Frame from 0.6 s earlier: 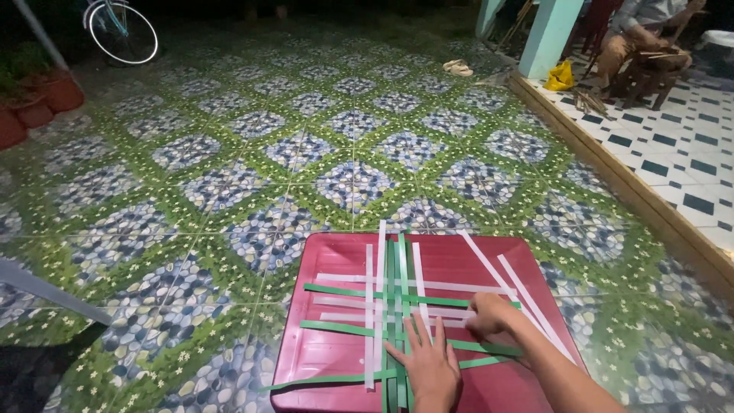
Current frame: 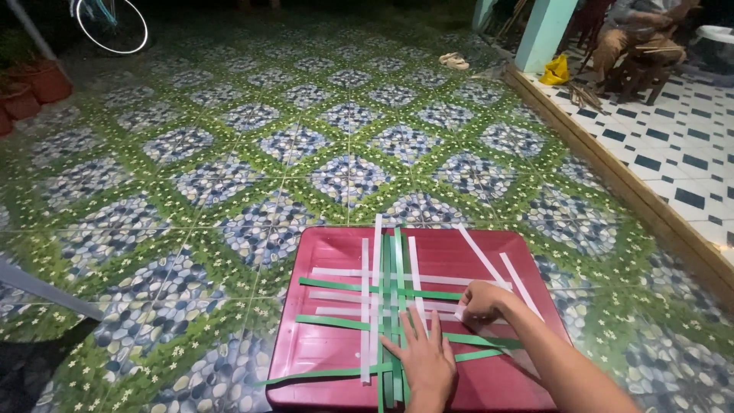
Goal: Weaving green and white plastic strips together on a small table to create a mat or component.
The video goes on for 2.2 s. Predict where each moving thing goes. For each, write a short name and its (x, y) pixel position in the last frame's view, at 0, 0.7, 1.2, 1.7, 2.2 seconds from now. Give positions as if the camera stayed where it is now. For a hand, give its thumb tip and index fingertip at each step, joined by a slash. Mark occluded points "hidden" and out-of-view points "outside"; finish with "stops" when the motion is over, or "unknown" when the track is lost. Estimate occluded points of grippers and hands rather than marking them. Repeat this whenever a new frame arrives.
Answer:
white plastic strip: (495, 344) (478, 338) (452, 346) (435, 308) (428, 310)
right hand: (467, 323)/(465, 320) (450, 296)/(465, 302) (452, 288)/(454, 295) (444, 285)/(446, 290) (425, 287)/(424, 271)

